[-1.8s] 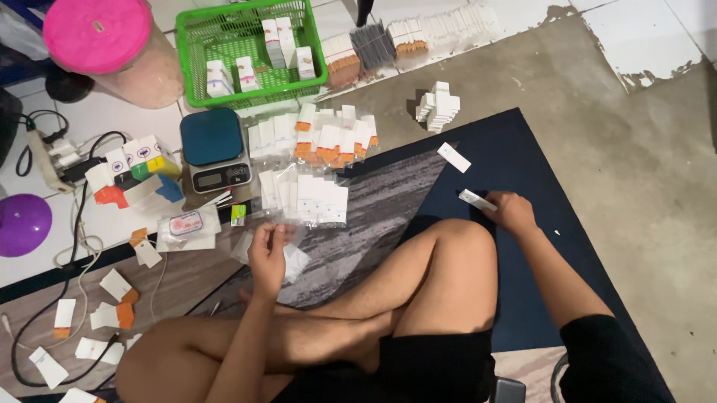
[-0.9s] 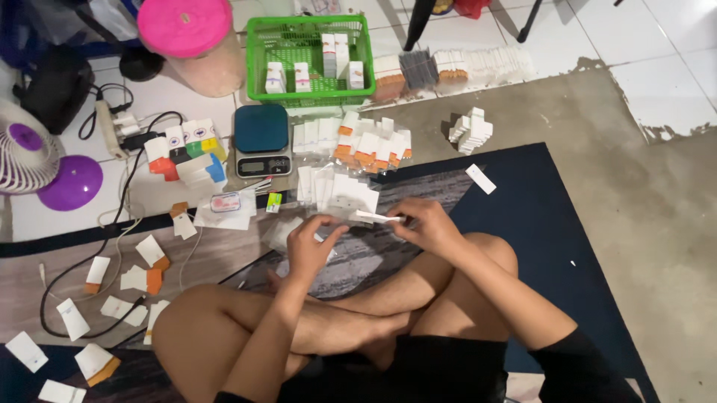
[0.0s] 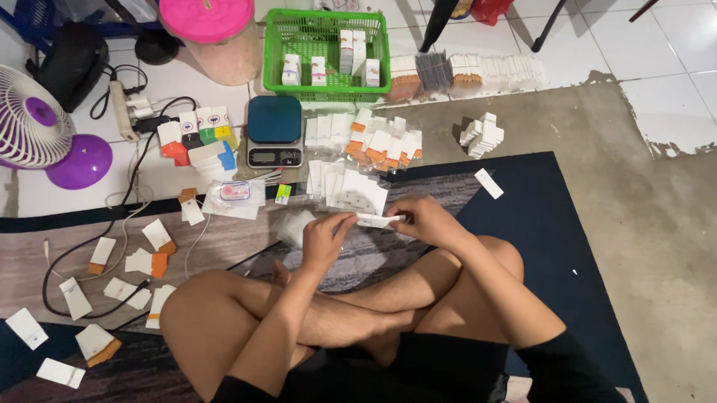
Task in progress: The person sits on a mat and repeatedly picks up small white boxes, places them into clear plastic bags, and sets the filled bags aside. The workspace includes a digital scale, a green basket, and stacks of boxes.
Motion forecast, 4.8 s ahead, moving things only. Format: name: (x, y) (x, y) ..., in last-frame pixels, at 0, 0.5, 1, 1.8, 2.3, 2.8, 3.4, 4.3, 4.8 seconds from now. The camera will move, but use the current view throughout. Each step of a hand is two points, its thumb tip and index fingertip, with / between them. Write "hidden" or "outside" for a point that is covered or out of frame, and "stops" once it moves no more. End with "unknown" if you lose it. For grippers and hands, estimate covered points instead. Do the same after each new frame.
small white flat box: (378, 221) (371, 220) (357, 242) (377, 207) stops
clear plastic bag: (358, 208) (363, 212) (355, 239) (375, 208) (370, 207) (370, 207) hidden hidden hidden
clear plastic bag: hidden hidden hidden hidden hidden (319, 249) (365, 212) (360, 226) (358, 242)
left hand: (354, 220)/(355, 219) (357, 226)/(356, 220) (357, 227)/(355, 222) (325, 210)/(318, 203) (282, 196)/(278, 191) (282, 196)/(280, 192) (350, 238)/(352, 233) (340, 226)/(339, 225) (346, 232)/(344, 233)
right hand: (395, 222)/(393, 218) (387, 207)/(385, 192) (371, 222)/(371, 224) (379, 205)/(382, 209) (341, 231)/(338, 229) (326, 258)/(326, 258) (384, 212)/(381, 208) (380, 218)/(378, 220) (365, 240)/(366, 237)

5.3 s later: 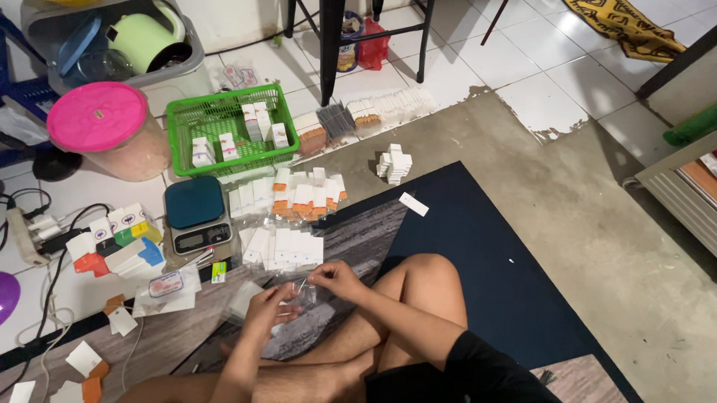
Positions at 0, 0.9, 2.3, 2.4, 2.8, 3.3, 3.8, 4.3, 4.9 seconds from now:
small white flat box: (413, 204) (413, 204) (408, 210) (403, 210) (389, 219) (378, 216) (308, 236) (282, 267) (291, 265)
clear plastic bag: (300, 290) (284, 282) (297, 291) (298, 289) (298, 287) (293, 282) (286, 261) (266, 265) (270, 263)
left hand: (288, 288)/(288, 292) (276, 283)/(275, 285) (292, 288)/(290, 287) (292, 288)/(291, 287) (294, 288)/(293, 288) (291, 286)/(289, 285) (278, 273)/(271, 272) (271, 281)/(259, 284) (275, 282)/(266, 284)
right hand: (309, 281)/(309, 279) (342, 236)/(341, 230) (414, 218)/(416, 212) (410, 217)/(411, 211) (400, 224)/(400, 219) (390, 221)/(389, 216) (314, 233)/(311, 231) (285, 267)/(285, 262) (302, 257)/(299, 255)

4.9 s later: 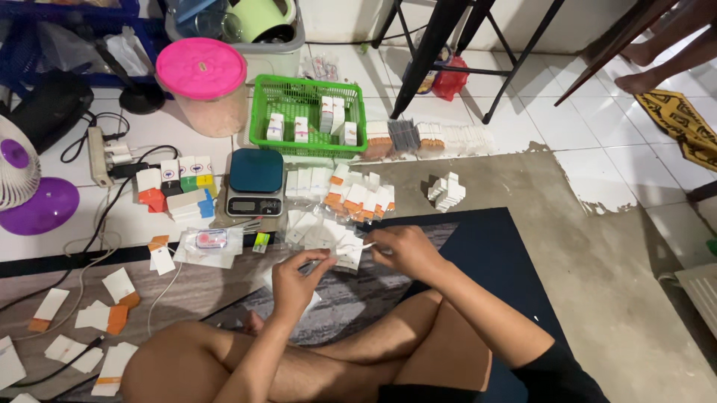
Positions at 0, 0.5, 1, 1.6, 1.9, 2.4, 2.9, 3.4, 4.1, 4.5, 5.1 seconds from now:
small white flat box: (353, 251) (357, 263) (352, 262) (339, 293) (335, 285) (345, 250) stops
clear plastic bag: (333, 243) (339, 250) (343, 252) (337, 290) (333, 283) (342, 252) (341, 250) (341, 250) (341, 250) hidden hidden
left hand: (335, 262)/(326, 261) (336, 266)/(337, 264) (337, 276)/(335, 269) (338, 278)/(337, 272) (330, 271)/(324, 264) (296, 232)/(287, 226) (298, 266)/(297, 228) (299, 266)/(296, 236) (261, 272)/(257, 278) (269, 289)/(269, 289) (309, 223)/(289, 178)
right hand: (370, 247)/(367, 244) (372, 263)/(372, 260) (369, 267)/(363, 257) (355, 275)/(355, 274) (343, 288)/(344, 272) (349, 250)/(351, 247) (350, 275)/(358, 249) (351, 266)/(353, 243) (360, 265)/(363, 249) (374, 270)/(375, 258) (430, 225)/(442, 188)

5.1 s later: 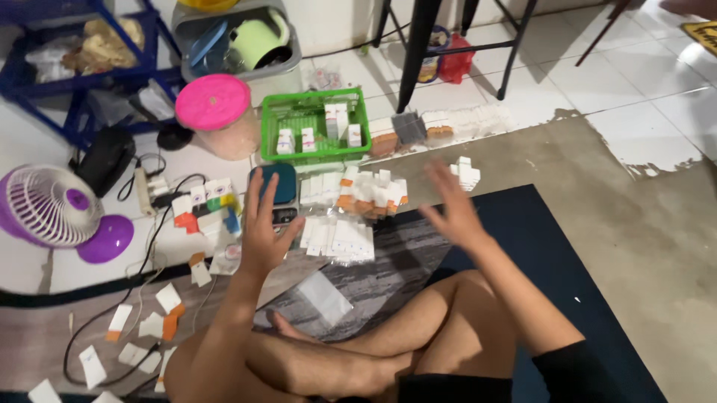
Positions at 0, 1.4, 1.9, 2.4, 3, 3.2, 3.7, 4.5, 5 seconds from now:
small white flat box: hidden hidden hidden hidden (462, 165) (462, 166) (461, 166) (404, 210) (398, 217)
clear plastic bag: hidden (345, 279) (349, 277) (349, 276) (349, 269) (353, 269) (353, 266) (318, 216) (322, 248)
left hand: (301, 217)/(275, 180) (340, 273)/(339, 269) (342, 275)/(343, 275) (344, 270)/(343, 270) (340, 267)/(341, 268) (345, 267)/(345, 268) (345, 266)/(346, 268) (307, 215)/(300, 217) (314, 255)/(313, 255)
right hand: (423, 205)/(427, 168) (353, 278)/(351, 256) (354, 273)/(353, 266) (356, 265)/(355, 268) (468, 172)/(473, 172) (462, 174)/(475, 175) (459, 175)/(470, 174) (420, 208)/(422, 202) (410, 221)/(409, 216)

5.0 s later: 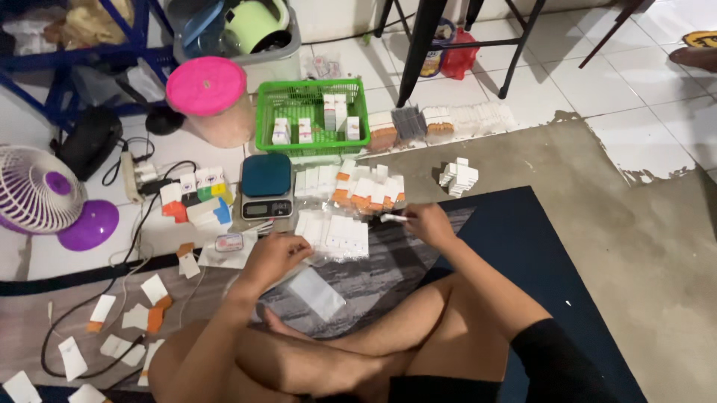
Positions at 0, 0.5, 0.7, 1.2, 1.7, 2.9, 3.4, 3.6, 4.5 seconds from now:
small white flat box: (394, 218) (397, 244) (399, 242) (387, 235) (354, 247) (344, 251) (320, 277) (329, 272) (376, 236)
clear plastic bag: (316, 249) (321, 264) (321, 263) (323, 255) (331, 244) (335, 244) (320, 274) (328, 271) (375, 238)
left hand: (308, 255)/(306, 255) (311, 269)/(310, 269) (313, 269)/(312, 269) (313, 262)/(313, 261) (319, 260)/(321, 258) (325, 264)/(325, 260) (320, 261)/(321, 256) (318, 256)/(315, 245) (284, 287)/(282, 288)
right hand: (407, 223)/(406, 218) (408, 247)/(408, 242) (411, 247)/(412, 241) (400, 241)/(400, 236) (364, 254)/(366, 250) (357, 245)/(356, 238) (332, 265)/(332, 260) (328, 281)/(335, 261) (386, 241)/(388, 237)

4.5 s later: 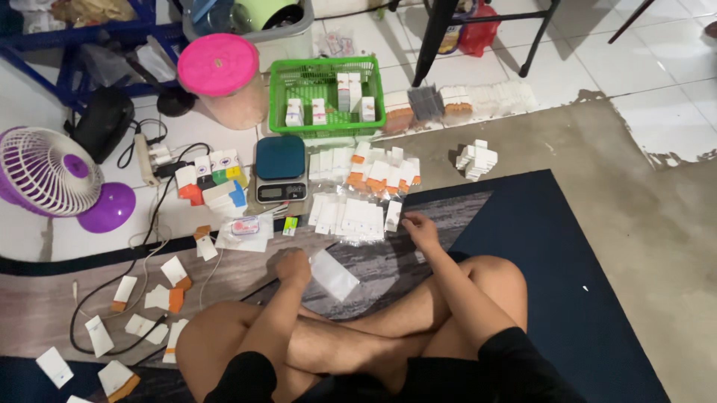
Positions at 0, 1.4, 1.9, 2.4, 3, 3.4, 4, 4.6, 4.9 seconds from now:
small white flat box: hidden hidden hidden hidden (484, 149) (484, 156) (460, 204) (451, 217) (418, 209)
clear plastic bag: hidden (371, 223) (359, 241) stops
left hand: (303, 265)/(301, 266) (355, 231)/(354, 230) (350, 242)/(346, 235) (355, 247)/(355, 248) (355, 244)/(356, 242) stops
right hand: (405, 221)/(407, 216) (392, 245)/(395, 199) (372, 244)/(370, 241) (370, 243)/(373, 237) (491, 157)/(490, 149) (484, 165)/(486, 151) (467, 212)/(468, 205) (466, 220)/(464, 215) (438, 212)/(437, 208)

